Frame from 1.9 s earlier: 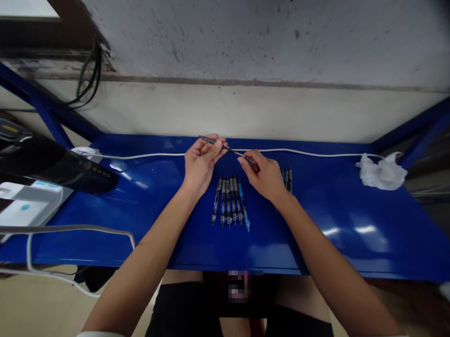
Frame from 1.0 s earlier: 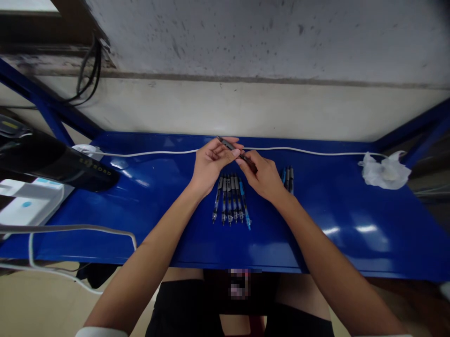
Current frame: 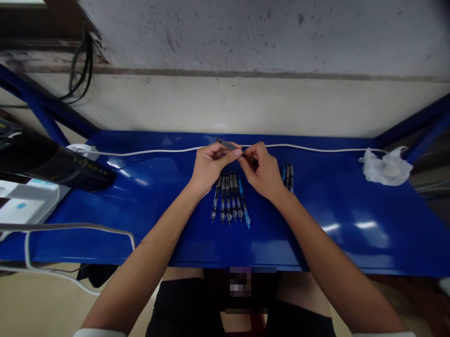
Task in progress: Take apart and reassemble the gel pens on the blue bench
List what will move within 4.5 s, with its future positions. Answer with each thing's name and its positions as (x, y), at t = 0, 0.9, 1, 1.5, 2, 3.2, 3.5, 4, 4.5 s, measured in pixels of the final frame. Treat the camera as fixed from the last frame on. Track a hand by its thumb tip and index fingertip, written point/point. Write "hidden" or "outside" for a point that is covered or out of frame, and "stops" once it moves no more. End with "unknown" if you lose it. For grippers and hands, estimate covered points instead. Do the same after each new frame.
black gel pen with grey grip: (238, 153) (234, 148) (233, 147) (231, 146) (231, 146) (242, 150) (251, 160) (247, 160) (241, 154)
left hand: (244, 151)/(240, 151) (240, 149)/(239, 147) (240, 150)/(239, 147) (238, 147)/(238, 145) (237, 146)/(236, 146) (242, 158)/(242, 157) (252, 168)/(249, 162) (254, 170)/(244, 158) (249, 157)/(247, 162)
right hand: (239, 158)/(245, 157) (240, 157)/(242, 156) (240, 157)/(241, 157) (239, 157)/(241, 154) (238, 157)/(241, 155) (231, 264)/(247, 257) (233, 264)/(240, 259) (237, 265)/(249, 259) unknown

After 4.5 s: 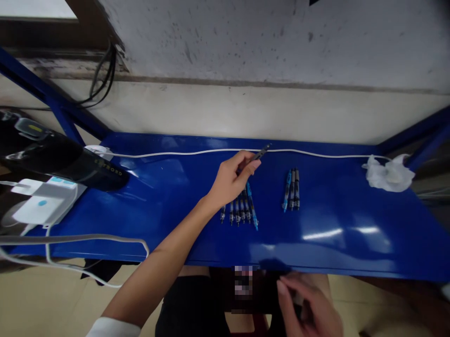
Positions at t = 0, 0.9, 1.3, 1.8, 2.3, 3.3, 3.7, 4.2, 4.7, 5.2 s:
black gel pen with grey grip: (253, 159) (246, 151) (252, 147) (285, 153) (298, 159) (309, 150) (327, 176) (316, 183) (312, 189) (312, 189)
black gel pen with grey grip: (223, 214) (223, 214) (223, 214) (223, 214) (223, 214) (223, 214) (226, 187) (220, 183) (289, 147) (249, 140)
left hand: (261, 162)/(258, 166) (252, 153)/(254, 155) (249, 149)/(252, 145) (207, 127)/(219, 142) (210, 130)/(216, 147) (233, 181)/(228, 174) (227, 192)/(228, 183) (223, 189)/(225, 182) (271, 158)/(277, 153) (238, 136)/(240, 131)

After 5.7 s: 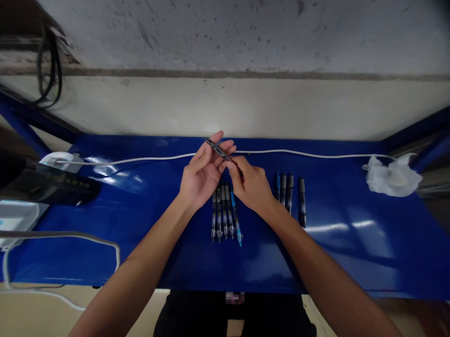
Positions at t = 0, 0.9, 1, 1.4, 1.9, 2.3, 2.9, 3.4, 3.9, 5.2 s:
black gel pen with grey grip: (225, 156) (221, 158) (221, 158) (223, 159) (225, 159) (225, 159) (225, 158) (225, 165) (223, 159) (226, 157)
left hand: (213, 146)/(219, 134) (213, 144)/(215, 143) (213, 145)/(214, 144) (215, 144)/(222, 140) (217, 146)/(221, 142) (217, 146)/(221, 143) (218, 146)/(220, 143) (218, 149)/(218, 143) (222, 150)/(216, 150) (229, 156)/(229, 147)
right hand: (228, 166)/(227, 168) (226, 164)/(225, 175) (225, 163)/(221, 174) (226, 157)/(226, 175) (227, 163)/(226, 175) (228, 164)/(225, 172) (225, 164)/(228, 171) (225, 155)/(231, 178) (226, 166)/(224, 168) (231, 165)/(230, 163)

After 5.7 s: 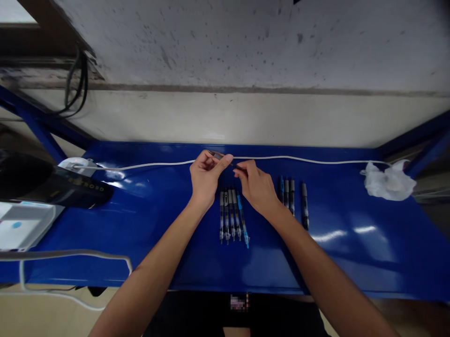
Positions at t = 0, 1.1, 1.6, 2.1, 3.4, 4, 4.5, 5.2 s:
black gel pen with grey grip: (231, 161) (222, 154) (220, 154) (217, 150) (220, 154) (219, 156) (216, 157) (200, 149)
left hand: (233, 155)/(223, 162) (193, 138)/(201, 137) (203, 139)/(209, 137) (198, 138)/(204, 139) (215, 154)/(214, 155) (214, 154)/(214, 154) (214, 156)/(216, 158) (182, 135)/(206, 128)

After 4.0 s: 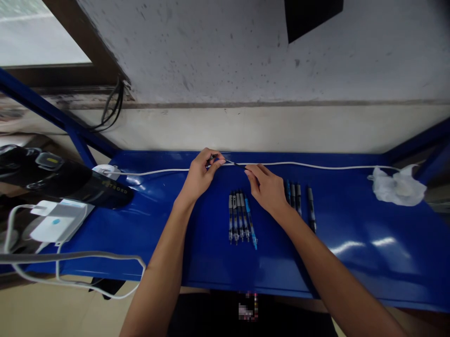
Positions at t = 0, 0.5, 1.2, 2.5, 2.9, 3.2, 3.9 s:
black gel pen with grey grip: (228, 162) (225, 163) (211, 156) (220, 157) (221, 157) (233, 162) (245, 170)
left hand: (223, 161)/(223, 160) (223, 162)/(225, 164) (197, 144)/(216, 138) (218, 152)/(217, 148) (214, 151)/(214, 148) (228, 153)/(227, 147) (249, 168)/(246, 159)
right hand: (248, 172)/(244, 169) (247, 173)/(244, 171) (246, 174)/(241, 172) (248, 170)/(250, 170) (251, 170)/(251, 171) (246, 173)/(246, 173) (245, 174)/(250, 176)

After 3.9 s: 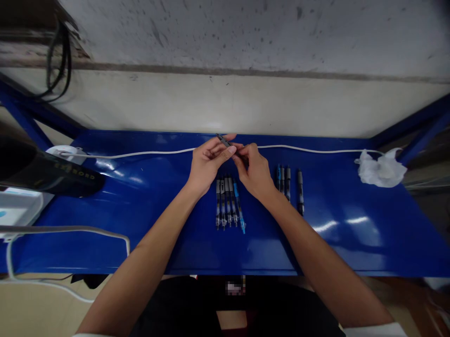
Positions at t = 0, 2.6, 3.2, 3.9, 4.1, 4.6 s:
black gel pen with grey grip: (234, 151) (248, 146) (238, 152) (232, 151) (228, 153) (237, 144)
left hand: (238, 148)/(236, 138) (218, 167)/(215, 153) (235, 147)/(228, 149) (223, 142)/(224, 135) (223, 143)/(225, 141) (210, 136)/(216, 132)
right hand: (234, 157)/(240, 158) (243, 148)/(245, 148) (234, 155)/(239, 154) (228, 157)/(229, 166) (226, 160)/(226, 166) (248, 141)/(250, 146)

